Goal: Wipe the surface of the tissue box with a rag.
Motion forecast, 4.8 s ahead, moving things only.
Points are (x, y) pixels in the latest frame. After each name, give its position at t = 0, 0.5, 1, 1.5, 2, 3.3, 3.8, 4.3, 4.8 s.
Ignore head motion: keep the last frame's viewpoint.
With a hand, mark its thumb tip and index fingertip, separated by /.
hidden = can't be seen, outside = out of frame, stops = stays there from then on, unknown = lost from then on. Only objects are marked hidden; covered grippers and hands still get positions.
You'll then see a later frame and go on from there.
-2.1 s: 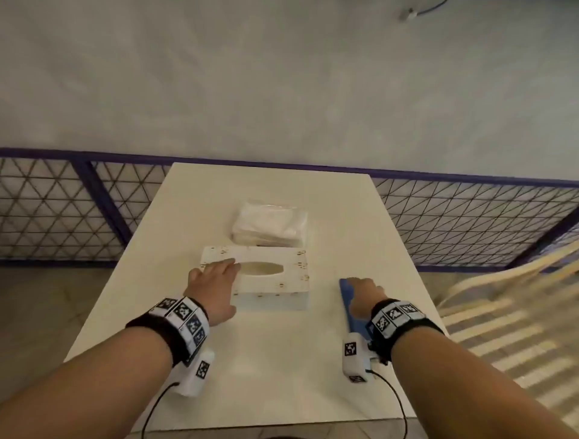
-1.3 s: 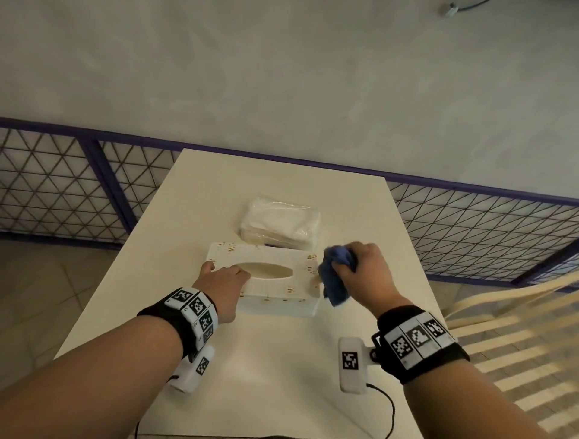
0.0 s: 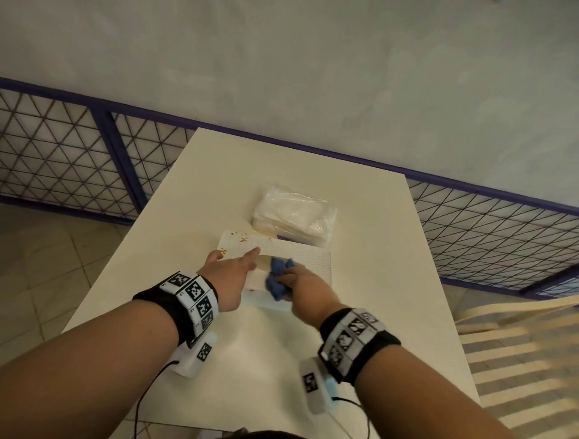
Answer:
white tissue box: (272, 269) (272, 269) (273, 269) (273, 270) (276, 277) (274, 306) (287, 309) stops
blue rag: (279, 278) (267, 279) (289, 280) (349, 274) (328, 275) (324, 338) (293, 310) (296, 309) (308, 301)
left hand: (228, 290)/(257, 245) (234, 284)/(256, 244) (245, 285)/(263, 263) (279, 290)/(294, 271) (291, 293)/(297, 282) (305, 374)/(273, 336) (254, 373)/(274, 312) (254, 372)/(275, 310) (252, 375)/(277, 293)
right hand: (292, 297)/(276, 290) (274, 295)/(263, 286) (294, 295)/(286, 287) (355, 278)/(348, 277) (320, 293)/(318, 268) (316, 334)/(327, 323) (291, 328)/(288, 314) (300, 324)/(291, 318) (312, 315)/(303, 305)

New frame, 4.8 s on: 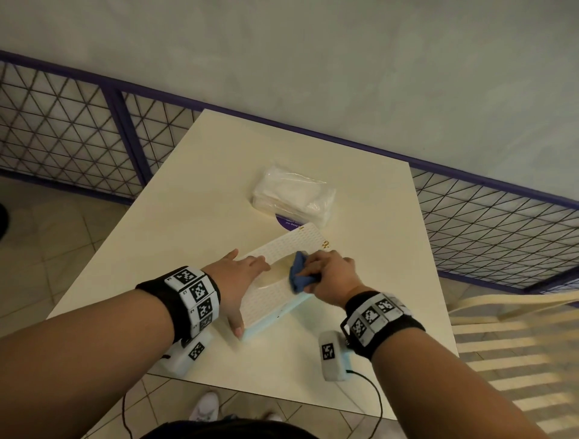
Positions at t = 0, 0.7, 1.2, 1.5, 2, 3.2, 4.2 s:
blue rag: (300, 272) (279, 285) (321, 255) (294, 278) (305, 247) (297, 240) (288, 285)
left hand: (242, 334)/(270, 264) (267, 323)/(267, 279) (262, 325)/(266, 280) (264, 324)/(267, 279) (261, 323)/(264, 274) (261, 324)/(268, 258) (265, 324)/(249, 255)
right hand: (303, 286)/(295, 276) (286, 299)/(276, 288) (319, 268)/(308, 263) (296, 291)/(288, 279) (307, 254)/(302, 248) (303, 246)/(296, 237) (293, 301)/(281, 285)

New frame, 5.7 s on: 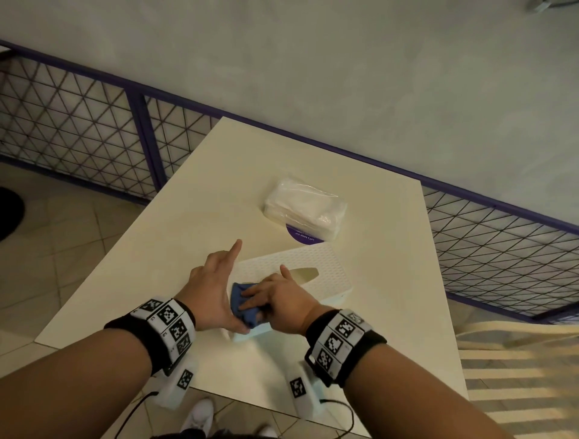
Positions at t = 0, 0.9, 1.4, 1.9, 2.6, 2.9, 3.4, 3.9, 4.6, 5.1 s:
white tissue box: (288, 284) (285, 288) (290, 289) (292, 288) (314, 275) (314, 259) (310, 261) (306, 228) (312, 240) (318, 287)
blue rag: (245, 304) (321, 281) (367, 291) (397, 309) (361, 214) (331, 237) (325, 244) (305, 260) (317, 262) (386, 208)
left hand: (252, 331)/(237, 239) (256, 328)/(249, 260) (271, 321)/(270, 270) (280, 294)/(294, 284) (306, 256)/(321, 248) (300, 245)/(314, 239) (296, 247)/(310, 238) (289, 230)/(292, 223) (298, 239)/(312, 233) (296, 279)/(321, 260)
right hand: (258, 313)/(241, 302) (327, 293)/(310, 281) (380, 282)/(373, 280) (425, 304)/(409, 295) (347, 231)/(351, 203) (326, 255)/(326, 222) (323, 263)/(316, 228) (298, 290)/(295, 249) (318, 282)/(309, 243) (368, 212)/(373, 209)

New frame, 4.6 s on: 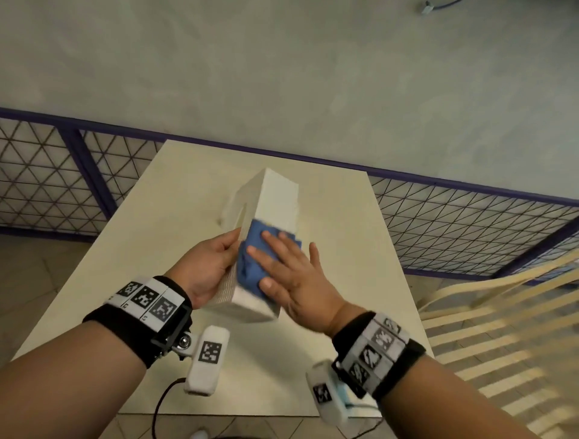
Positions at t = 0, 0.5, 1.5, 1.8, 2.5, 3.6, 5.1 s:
white tissue box: (260, 241) (270, 283) (249, 221) (244, 229) (250, 234) (276, 243) (267, 235)
blue rag: (261, 259) (319, 199) (286, 198) (269, 216) (240, 219) (219, 242) (235, 234)
left hand: (245, 243)/(259, 235) (249, 281)/(268, 258) (248, 256)/(230, 210) (246, 262)/(226, 217) (245, 265)/(236, 224) (234, 277)/(224, 228) (210, 268)/(209, 219)
right hand: (264, 277)/(252, 243) (302, 205)/(309, 202) (273, 190)/(267, 189) (270, 214)/(268, 187) (226, 234)/(221, 200) (201, 270)/(214, 208) (226, 245)/(227, 204)

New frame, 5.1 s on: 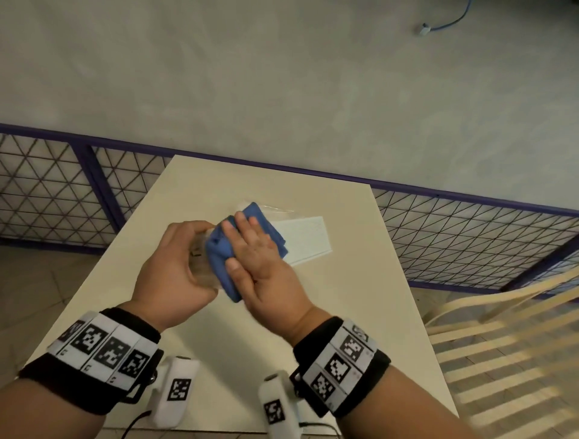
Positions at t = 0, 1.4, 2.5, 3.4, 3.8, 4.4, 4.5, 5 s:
white tissue box: (271, 248) (267, 248) (255, 249) (246, 252) (240, 258) (235, 260) (235, 261) (261, 255)
blue rag: (241, 248) (254, 242) (261, 239) (295, 245) (280, 244) (287, 233) (286, 232) (315, 231)
left hand: (216, 281)/(216, 233) (213, 285)/(213, 237) (216, 287)/(213, 237) (220, 282)/(213, 195) (249, 274)/(248, 227) (238, 287)/(238, 248) (234, 292)/(236, 247) (230, 288)/(226, 235)
right hand: (232, 258)/(233, 218) (242, 244)/(247, 213) (256, 243)/(253, 215) (293, 272)/(294, 217) (256, 278)/(273, 220) (245, 259)/(245, 230) (259, 249)/(258, 223) (320, 219)/(310, 213)

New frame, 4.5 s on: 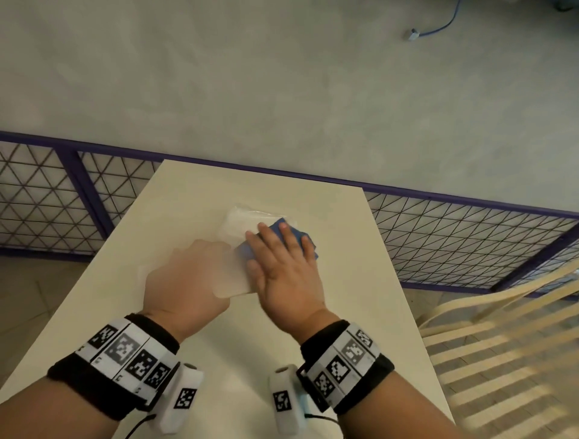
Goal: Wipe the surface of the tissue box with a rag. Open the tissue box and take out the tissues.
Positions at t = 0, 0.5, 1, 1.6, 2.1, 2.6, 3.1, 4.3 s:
white tissue box: (226, 272) (253, 265) (249, 258) (256, 253) (246, 255) (240, 275) (223, 297) (226, 287)
blue rag: (279, 243) (309, 241) (253, 234) (227, 249) (240, 239) (325, 266) (333, 321) (332, 381)
left hand: (225, 303)/(227, 256) (221, 301)/(216, 245) (246, 288)/(235, 234) (231, 278)/(221, 245) (241, 282)/(220, 232) (242, 309)/(234, 249) (257, 340)/(279, 300) (230, 369)/(236, 346)
right hand: (251, 259)/(250, 232) (313, 227)/(303, 221) (239, 242)/(236, 210) (212, 267)/(204, 228) (232, 248)/(222, 217) (332, 247)/(343, 256) (341, 302)/(347, 300) (246, 326)/(236, 250)

